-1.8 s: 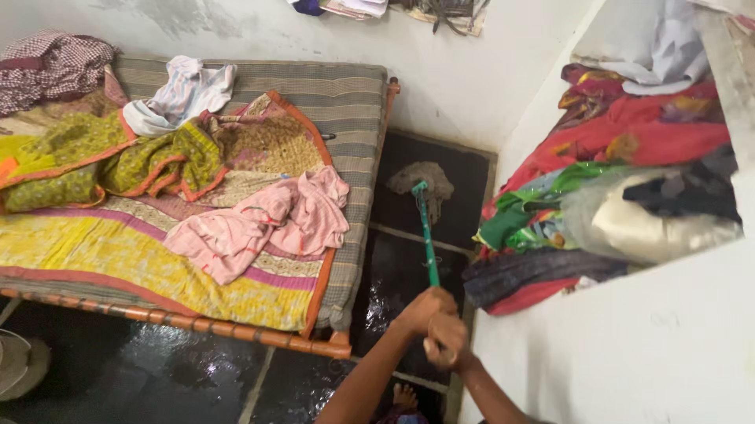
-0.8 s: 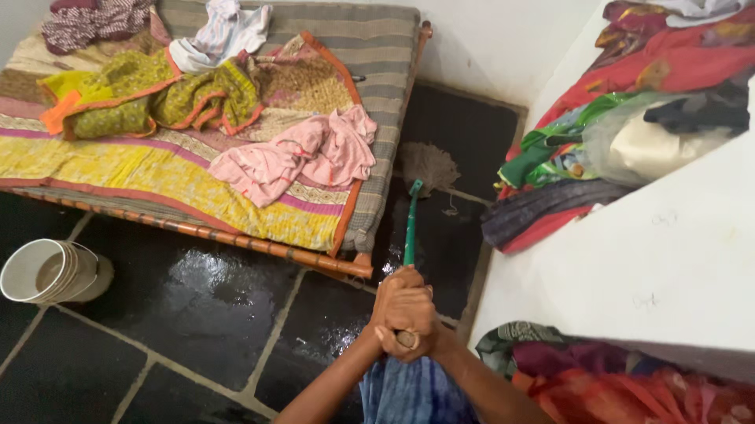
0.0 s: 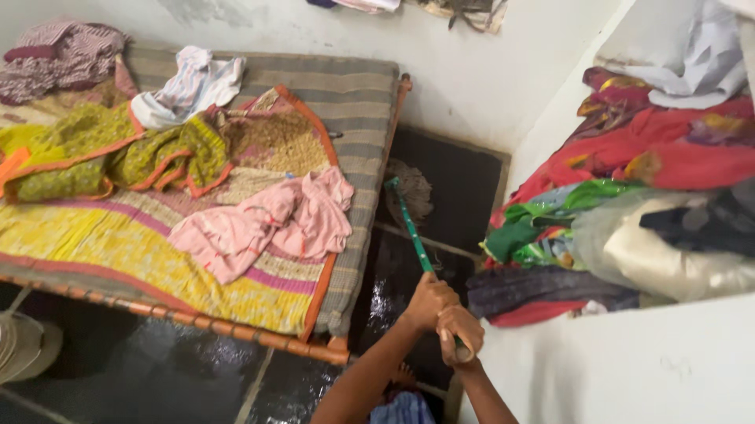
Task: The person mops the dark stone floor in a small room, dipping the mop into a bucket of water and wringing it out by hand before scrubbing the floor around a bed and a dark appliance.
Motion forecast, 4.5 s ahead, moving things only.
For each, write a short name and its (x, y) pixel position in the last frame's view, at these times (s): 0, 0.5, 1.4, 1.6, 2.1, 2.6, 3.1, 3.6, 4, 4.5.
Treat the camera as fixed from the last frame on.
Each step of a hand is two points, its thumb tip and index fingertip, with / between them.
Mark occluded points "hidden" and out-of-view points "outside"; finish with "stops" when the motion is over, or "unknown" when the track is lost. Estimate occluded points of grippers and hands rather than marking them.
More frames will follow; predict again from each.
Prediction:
string mop with green handle: (410, 227) (415, 194) (399, 302) (406, 265) (424, 171) (387, 223) (335, 305) (383, 227) (429, 194) (321, 227)
left hand: (460, 311)/(450, 309) (405, 296)/(405, 270) (428, 416)/(424, 407) (437, 375)/(431, 368) (419, 291)/(414, 259) (391, 308)/(395, 276) (348, 390)/(359, 384) (369, 296)/(374, 266) (397, 301)/(412, 271) (323, 343)/(328, 335)
right hand: (444, 325)/(445, 334) (420, 272)/(420, 273) outside (405, 404)/(417, 412) (424, 247)/(429, 246) (367, 327)/(379, 334) outside (314, 325)/(329, 330) (404, 307)/(411, 310) (254, 344)/(258, 351)

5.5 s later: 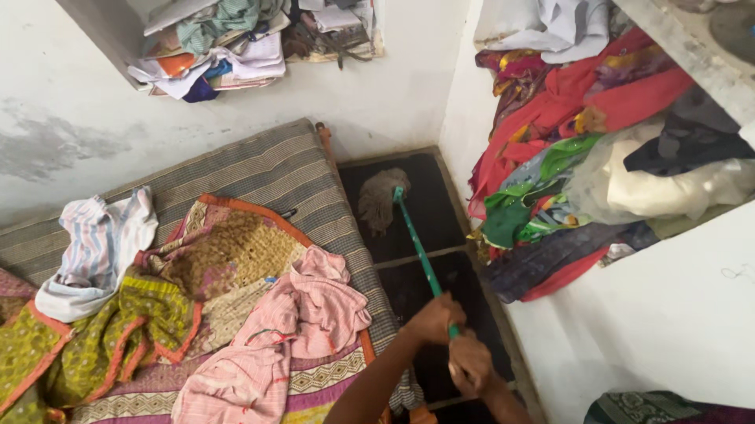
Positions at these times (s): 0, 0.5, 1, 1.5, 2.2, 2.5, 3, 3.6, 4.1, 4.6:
string mop with green handle: (418, 245) (411, 252) (375, 382) (401, 325) (425, 232) (424, 272) (401, 423) outside outside outside
left hand: (465, 338)/(453, 330) (424, 339)/(433, 315) outside (417, 418)/(408, 411) (413, 305)/(430, 284) (423, 348)/(439, 321) outside outside outside outside
right hand: (452, 361)/(454, 361) (419, 368)/(435, 377) outside outside (412, 323)/(421, 331) (426, 379)/(428, 390) outside outside unknown

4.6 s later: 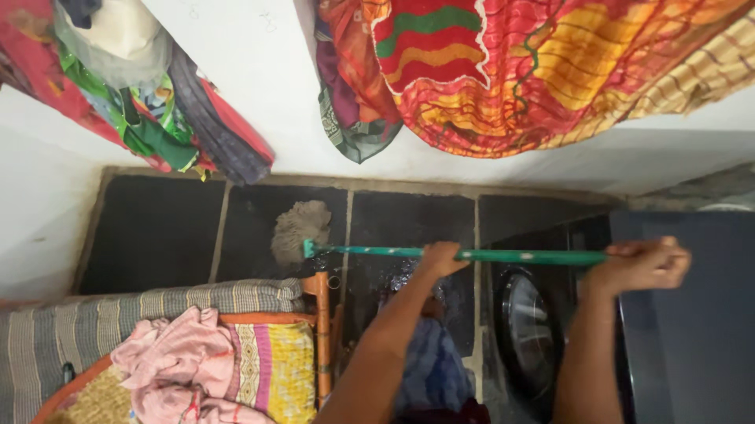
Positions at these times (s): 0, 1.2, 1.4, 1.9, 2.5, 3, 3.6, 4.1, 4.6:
string mop with green handle: (399, 251) (380, 332) (437, 376) outside outside outside outside outside outside
left hand: (468, 265)/(456, 256) (424, 315)/(419, 316) (470, 341)/(470, 341) outside outside outside outside outside outside
right hand: (674, 238)/(653, 251) outside outside outside outside outside outside outside outside

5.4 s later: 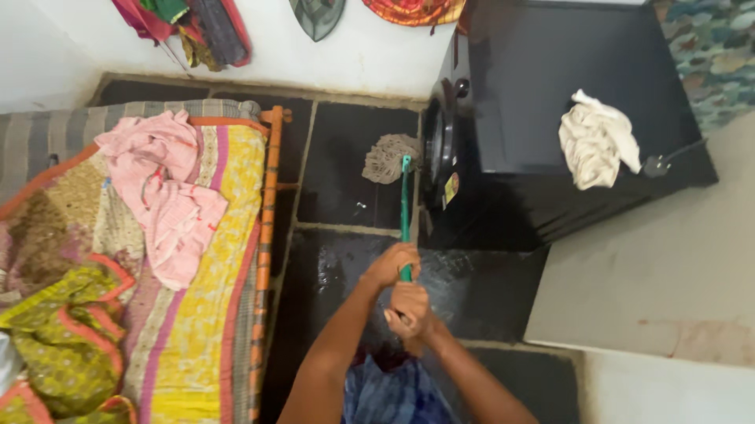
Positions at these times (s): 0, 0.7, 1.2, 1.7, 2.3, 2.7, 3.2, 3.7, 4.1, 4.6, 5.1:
string mop with green handle: (405, 212) (413, 226) (377, 355) outside (433, 415) outside outside outside outside outside outside
left hand: (416, 275)/(411, 272) (434, 276)/(418, 268) (409, 374)/(400, 379) (416, 416)/outside (468, 405)/(457, 410) (467, 422)/(461, 423) outside outside outside outside outside
right hand: (387, 310)/(398, 313) (422, 364)/(440, 366) outside outside outside outside outside outside outside outside outside

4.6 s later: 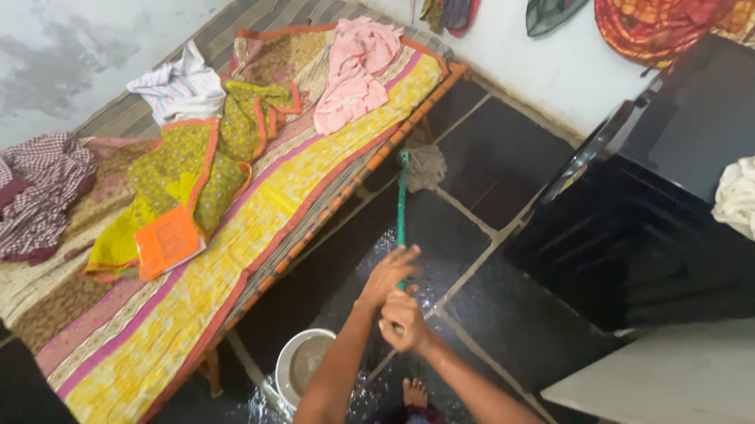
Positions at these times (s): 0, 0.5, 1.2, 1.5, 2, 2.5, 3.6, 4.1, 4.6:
string mop with green handle: (401, 218) (399, 311) (381, 212) (384, 189) (398, 242) (402, 304) (390, 215) (447, 295) (433, 276)
left hand: (412, 288)/(418, 273) (436, 394)/(426, 396) (407, 287)/(407, 287) (399, 245)/(397, 235) (432, 323)/(425, 321) (465, 403)/(448, 399) (429, 262)/(414, 261) (485, 324)/(476, 329) (491, 297)/(487, 299)
right hand: (385, 318)/(397, 321) outside (396, 322)/(404, 319) (383, 268)/(390, 266) (424, 384)/(436, 377) outside (439, 338)/(448, 333) outside (612, 386)/(601, 377)

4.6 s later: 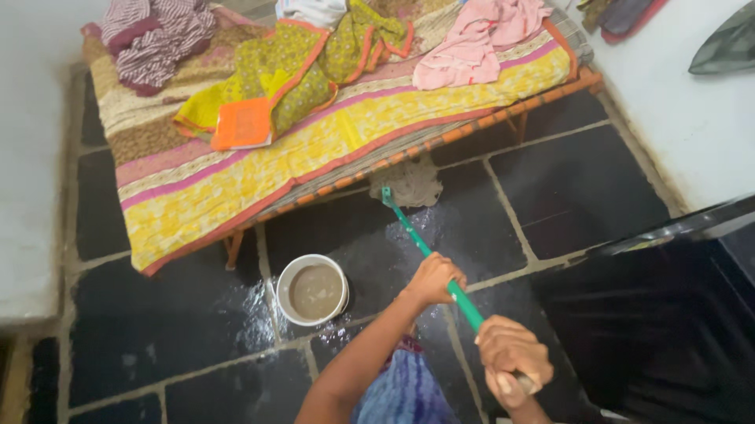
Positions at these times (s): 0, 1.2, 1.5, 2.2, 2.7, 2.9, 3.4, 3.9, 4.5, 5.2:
string mop with green handle: (414, 236) (305, 286) (264, 311) (290, 267) (259, 302) (221, 333) outside (2, 416) (13, 322) outside
left hand: (460, 289)/(456, 288) (348, 317)/(337, 323) (315, 333)/(303, 345) (336, 289)/(329, 290) (310, 312)/(305, 315) (284, 334)/(277, 340) (179, 403)/(173, 411) (99, 383)/(100, 396) (92, 364)/(84, 332) (1, 260)/outside
right hand: (497, 377)/(498, 374) outside outside (312, 385)/(335, 381) outside outside outside outside (16, 420)/(30, 408) outside

